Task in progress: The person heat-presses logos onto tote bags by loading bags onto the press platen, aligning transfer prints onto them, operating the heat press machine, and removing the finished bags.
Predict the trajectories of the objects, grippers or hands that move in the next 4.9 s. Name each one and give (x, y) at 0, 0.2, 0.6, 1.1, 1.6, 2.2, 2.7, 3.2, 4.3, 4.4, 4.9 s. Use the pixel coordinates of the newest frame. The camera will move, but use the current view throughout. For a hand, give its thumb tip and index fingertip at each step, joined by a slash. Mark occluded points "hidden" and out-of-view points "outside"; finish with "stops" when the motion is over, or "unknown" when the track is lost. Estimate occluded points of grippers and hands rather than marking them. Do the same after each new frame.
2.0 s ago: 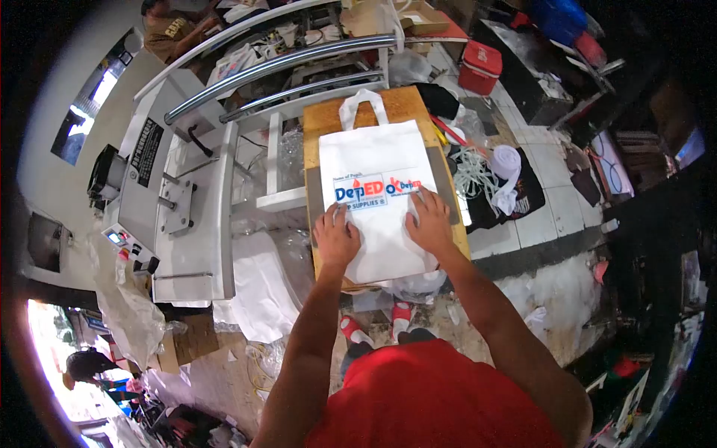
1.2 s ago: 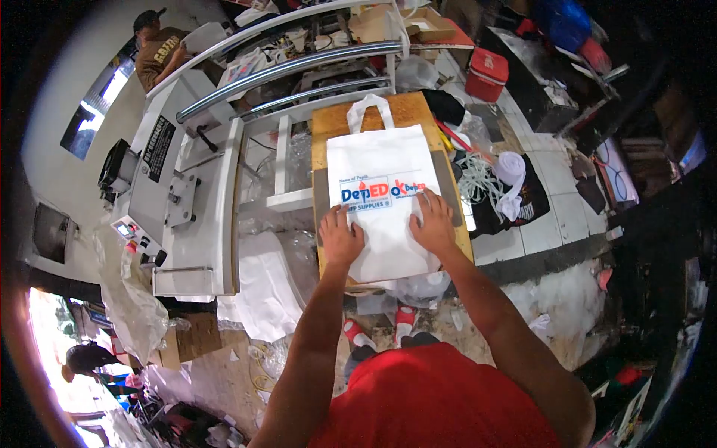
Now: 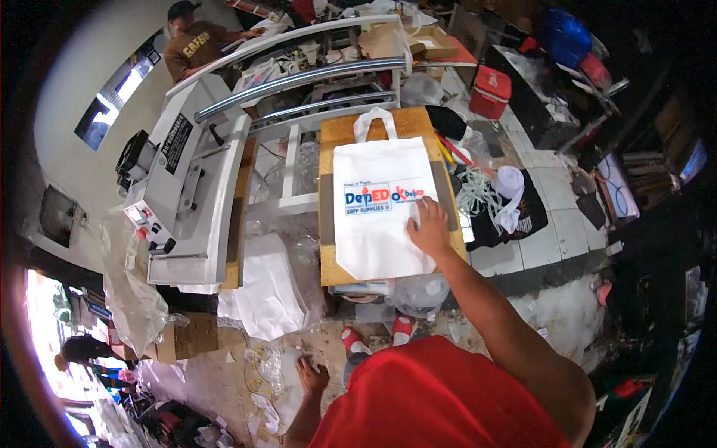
white sliding heat press head: (183, 185) (183, 185) (183, 185) (183, 185) (189, 199) (199, 185) (199, 204) (270, 173) (368, 158) (364, 160) (379, 151)
white tote bag: (270, 286) (270, 286) (270, 286) (270, 286) (270, 286) (270, 286) (270, 286) (270, 286) (270, 286) (270, 286) (285, 308)
left hand: (318, 364)/(310, 354) (334, 383)/(326, 374) (351, 381)/(352, 381) (318, 402)/(320, 404) (309, 418)/(311, 418) (323, 422)/(326, 421) (288, 414)/(292, 412) (275, 385)/(280, 384) (261, 374)/(259, 373) (251, 351)/(249, 350) (257, 311)/(241, 311)
right hand: (411, 219)/(419, 198) (411, 218)/(419, 197) (410, 215)/(416, 193) (281, 230)/(264, 228) (158, 252)/(159, 246) (171, 249)/(171, 237) (167, 257)/(168, 251) (221, 248)/(241, 240) (343, 213)/(359, 213) (340, 213)/(359, 213) (376, 208)/(388, 211)

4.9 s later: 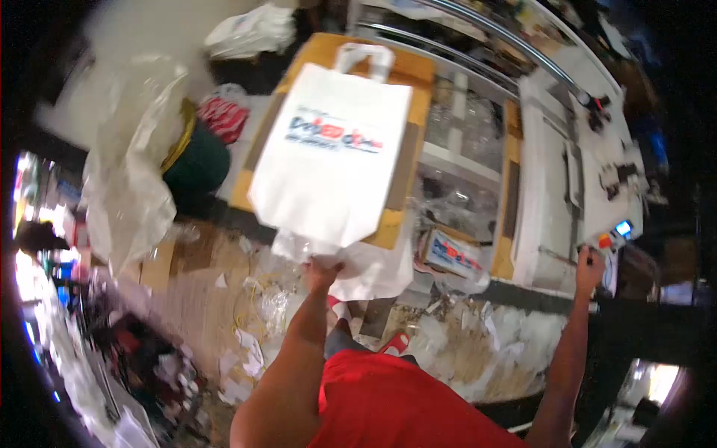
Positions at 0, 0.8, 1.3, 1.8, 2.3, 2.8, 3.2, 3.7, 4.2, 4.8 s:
white sliding heat press head: (583, 190) (574, 205) stops
white tote bag: (367, 263) (362, 266) (356, 272) (384, 397) (334, 167) (335, 152) stops
left hand: (343, 263)/(309, 254) (332, 259)/(313, 253) (327, 294)/(303, 275) (350, 387)/(347, 372) (71, 85)/(83, 51) (280, 146)/(286, 127) (273, 148)/(280, 126) (311, 167)/(333, 124) (287, 183)/(315, 120) (285, 183)/(317, 119)
right hand: (585, 244)/(583, 248) (573, 276)/(588, 274) (454, 353)/(445, 351) (435, 406)/(458, 384) (579, 310)/(642, 225) (376, 173)/(382, 159) (373, 176)/(379, 160) (345, 160)/(349, 128) (357, 190)/(358, 130) (364, 191)/(371, 133)

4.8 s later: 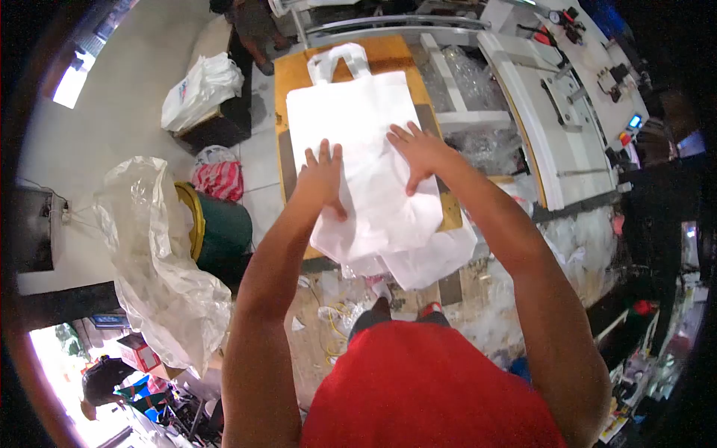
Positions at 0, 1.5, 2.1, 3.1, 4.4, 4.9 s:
DepED logo transfer sheet: (498, 200) (498, 200) (483, 201) (511, 268) (357, 155) (357, 153)
left hand: (339, 216)/(335, 143) (359, 203)/(364, 136) (467, 300)/(460, 298) (487, 261)/(484, 222) (339, 183)/(325, 166) (340, 183)/(325, 164)
right hand: (413, 188)/(391, 132) (424, 236)/(421, 172) (492, 198)/(493, 188) (520, 234)/(514, 229) (394, 172)/(400, 153) (395, 171)/(401, 153)

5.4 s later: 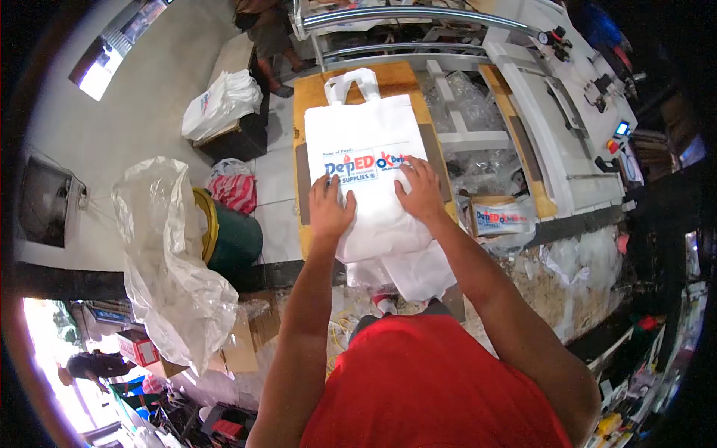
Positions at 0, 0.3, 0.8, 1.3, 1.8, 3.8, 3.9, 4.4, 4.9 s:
white tote bag: (417, 274) (417, 274) (417, 274) (417, 274) (417, 274) (417, 274) (419, 255) (420, 238) (484, 315)
right hand: (398, 181)/(404, 163) (398, 181)/(403, 163) (398, 181)/(403, 163) (399, 175)/(406, 156) (600, 176)/(610, 172) (465, 259)/(468, 248) (453, 251)/(460, 235) (463, 229)/(466, 224) (534, 325)/(521, 317)

